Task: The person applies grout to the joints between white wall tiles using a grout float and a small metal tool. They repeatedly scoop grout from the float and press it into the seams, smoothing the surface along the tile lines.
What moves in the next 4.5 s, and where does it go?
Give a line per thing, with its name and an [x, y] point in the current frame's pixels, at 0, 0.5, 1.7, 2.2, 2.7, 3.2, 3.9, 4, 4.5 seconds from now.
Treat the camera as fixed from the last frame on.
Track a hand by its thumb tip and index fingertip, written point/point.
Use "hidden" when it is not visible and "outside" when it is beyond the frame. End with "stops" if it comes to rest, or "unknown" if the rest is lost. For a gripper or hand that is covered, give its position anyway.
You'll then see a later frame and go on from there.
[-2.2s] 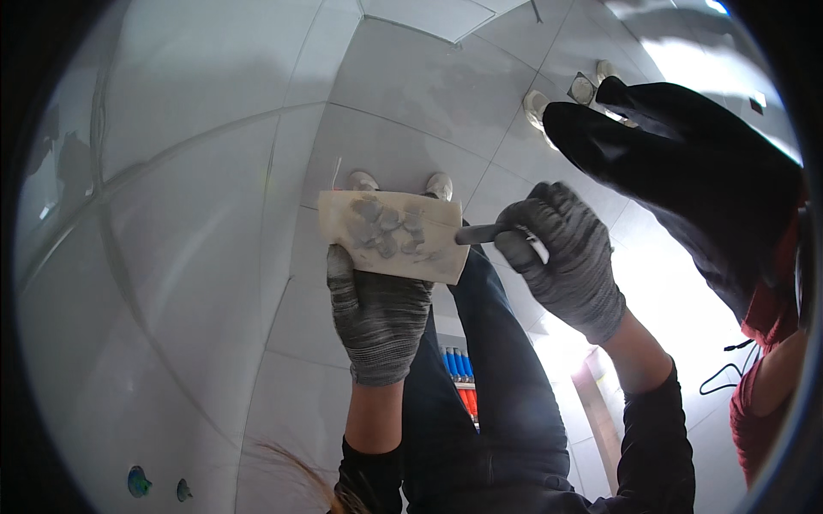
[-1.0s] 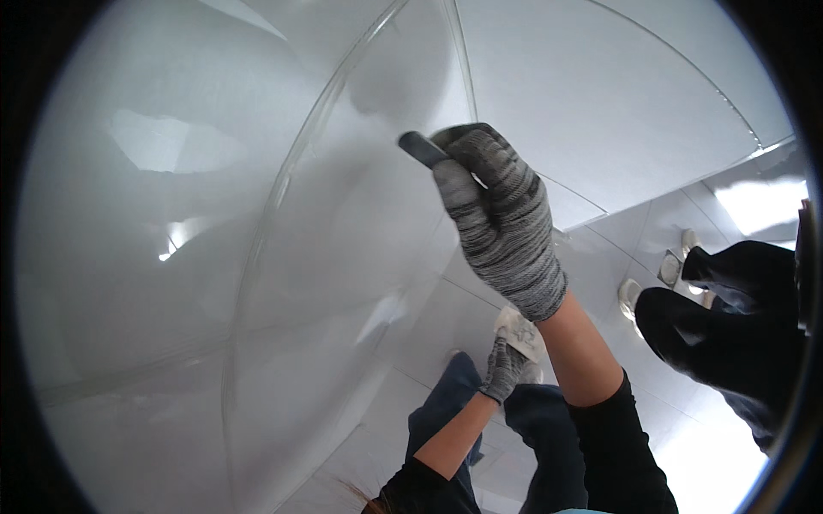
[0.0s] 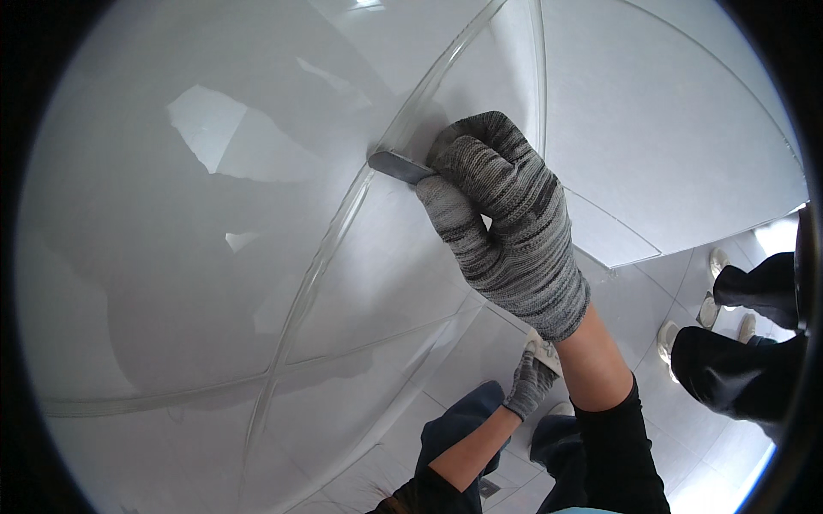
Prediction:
folded beige paper smeared with grey grout: [544, 351] [544, 356] [543, 352] [539, 355] [535, 369] [556, 367] hidden hidden hidden
slim metal grout tool: [414, 173] [419, 165] [469, 153] [462, 144] [558, 337] [600, 392] hidden hidden hidden
left hand: [531, 346]/[542, 342] [531, 347]/[542, 345] [526, 350]/[539, 343] [526, 353]/[539, 346] [514, 363]/[530, 358] [517, 363]/[549, 353] unknown
right hand: [416, 195]/[430, 165] [426, 188]/[433, 164] [471, 177]/[473, 169] [463, 174]/[472, 140] [563, 344]/[567, 337] [608, 405]/[610, 403] unknown

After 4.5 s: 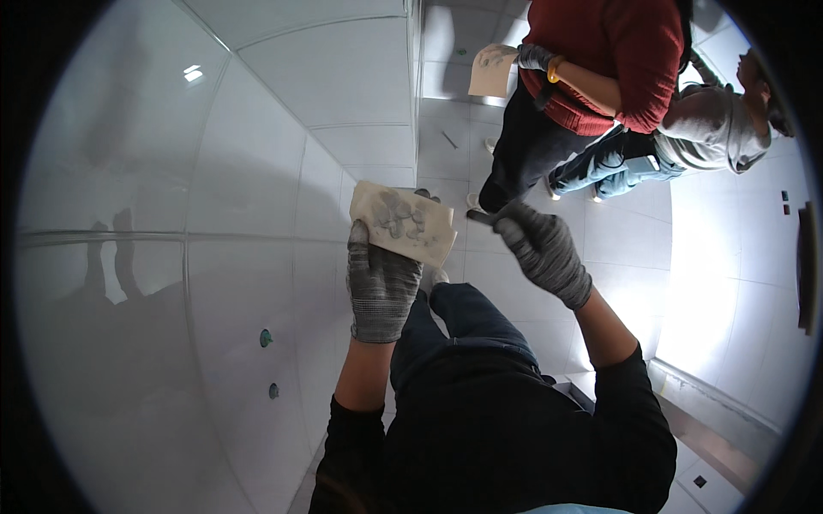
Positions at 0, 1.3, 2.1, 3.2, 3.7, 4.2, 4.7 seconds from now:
folded beige paper smeared with grey grout: [403, 222] [392, 199] [409, 192] [420, 196] [394, 222] [377, 231] [379, 235]
slim metal grout tool: [487, 220] [420, 198] [439, 180] [440, 192] [416, 191] [394, 213] [359, 165]
left hand: [356, 226]/[387, 202] [371, 203]/[383, 190] [396, 197]/[402, 187] [405, 201]/[414, 192] [378, 227]/[385, 218] [364, 232]/[373, 225] [368, 237]/[377, 231]
right hand: [501, 221]/[503, 220] [423, 196]/[424, 199] [439, 185]/[438, 186] [441, 197]/[440, 195] [418, 195]/[420, 194] [394, 215]/[397, 215] [361, 168]/[363, 168]

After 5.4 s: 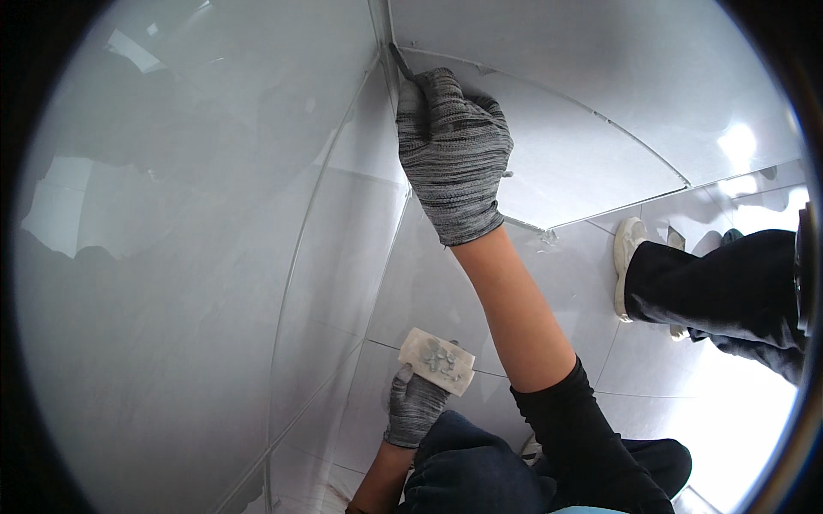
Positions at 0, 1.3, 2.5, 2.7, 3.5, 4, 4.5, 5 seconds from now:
folded beige paper smeared with grey grout: [437, 361] hidden [436, 362] [436, 362] [436, 361] [438, 360] [463, 320] [526, 331]
slim metal grout tool: [404, 68] [399, 70] [465, 86] [487, 92] [570, 127] [611, 143] [517, 274] [561, 366]
right hand: [409, 88]/[420, 95] [398, 90]/[408, 87] [467, 104]/[475, 121] [487, 107]/[493, 125] [564, 141]/[566, 146] [598, 157]/[599, 171] [532, 280]/[528, 279] [578, 368]/[577, 366]

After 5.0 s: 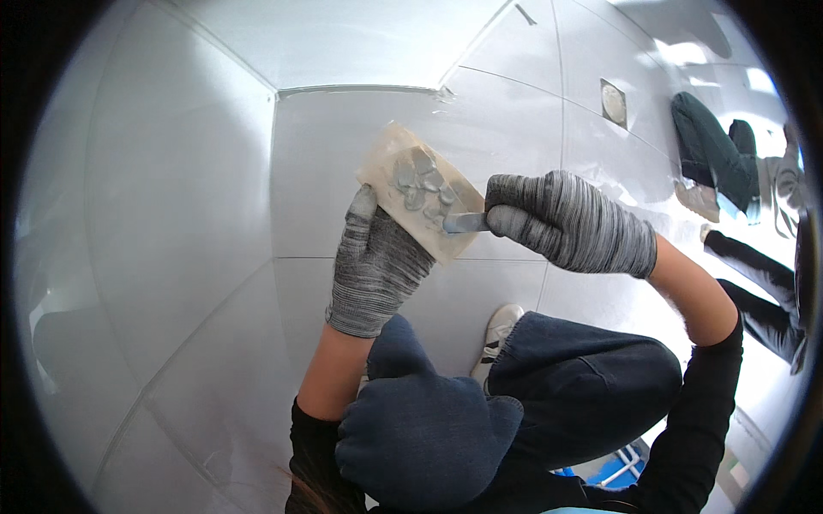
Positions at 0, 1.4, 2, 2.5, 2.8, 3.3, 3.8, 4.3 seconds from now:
folded beige paper smeared with grey grout: [422, 191] [440, 220] [437, 224] [423, 209] [414, 219] [360, 246] [357, 277] hidden
slim metal grout tool: [473, 222] [523, 231] [535, 178] [501, 212] [525, 167] [295, 66] [277, 30] [288, 13]
left hand: [360, 195]/[410, 179] [386, 222]/[418, 205] [380, 230]/[407, 201] [368, 222]/[398, 197] [354, 226]/[397, 190] [326, 251]/[349, 236] [325, 284]/[344, 267] unknown
right hand: [494, 220]/[499, 220] [537, 242]/[539, 229] [533, 203]/[530, 207] [516, 225]/[514, 225] [521, 176]/[503, 176] [282, 27]/[281, 66] outside/[268, 21] outside/[269, 3]

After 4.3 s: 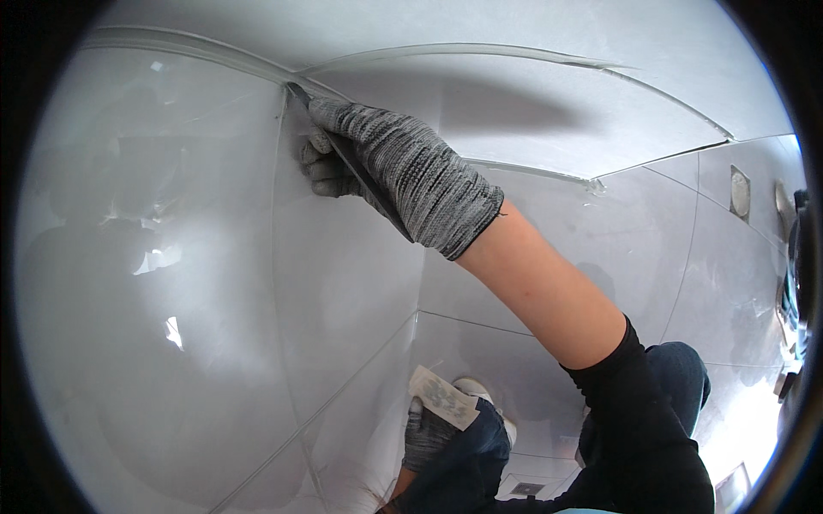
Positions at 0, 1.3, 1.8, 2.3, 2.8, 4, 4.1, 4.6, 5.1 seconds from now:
slim metal grout tool: [347, 157] [349, 152] [355, 156] [360, 138] [364, 139] [354, 186] [356, 188] [373, 196] [389, 218]
right hand: [319, 103]/[316, 141] [293, 100]/[303, 128] [303, 92]/[303, 122] [316, 82]/[313, 111] [315, 78]/[314, 110] [301, 132]/[309, 161] [301, 135]/[312, 169] [320, 149]/[330, 189] [346, 185]/[338, 198]

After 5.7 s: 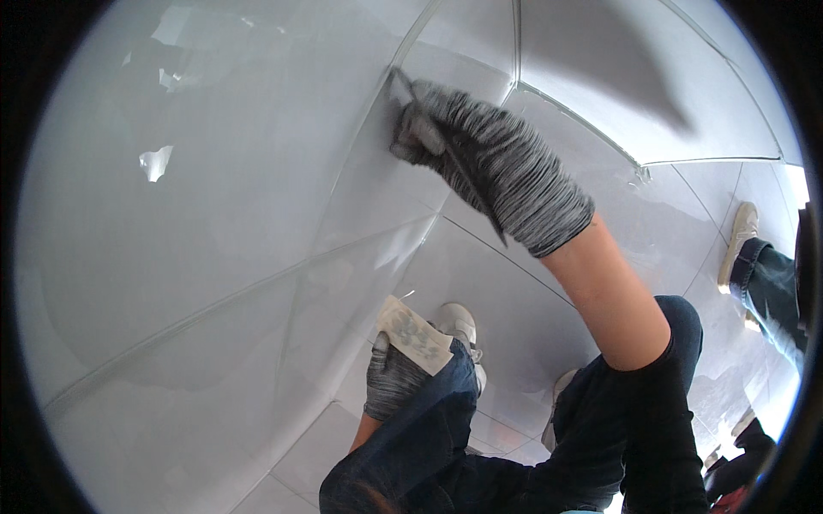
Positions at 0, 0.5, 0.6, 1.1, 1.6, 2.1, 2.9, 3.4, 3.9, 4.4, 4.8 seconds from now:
folded beige paper smeared with grey grout: [415, 334] [416, 337] [426, 329] [519, 267] [539, 286] [529, 283] [558, 258] [578, 238] [566, 282] [499, 304] [516, 323]
slim metal grout tool: [450, 152] [439, 188] [384, 216] [554, 306] [580, 324] [581, 302] [591, 318] [610, 289] [591, 373] [541, 344] [554, 347]
left hand: [378, 336]/[407, 318] [379, 337]/[409, 318] [388, 331]/[417, 310] [461, 267]/[510, 246] [525, 322]/[540, 285] [516, 317]/[506, 270] [533, 285]/[541, 255] [523, 247]/[570, 222] [500, 311]/[561, 284] [446, 334]/[507, 297] [463, 352]/[518, 322]
right hand: [420, 117]/[396, 112] [406, 165]/[391, 173] [403, 219]/[402, 229] [573, 315]/[578, 294] [595, 329]/[593, 312] [593, 304]/[596, 288] [596, 325]/[585, 303] [613, 303]/[606, 290] [584, 393]/[591, 376] [540, 361]/[545, 332] [551, 364]/[553, 337]

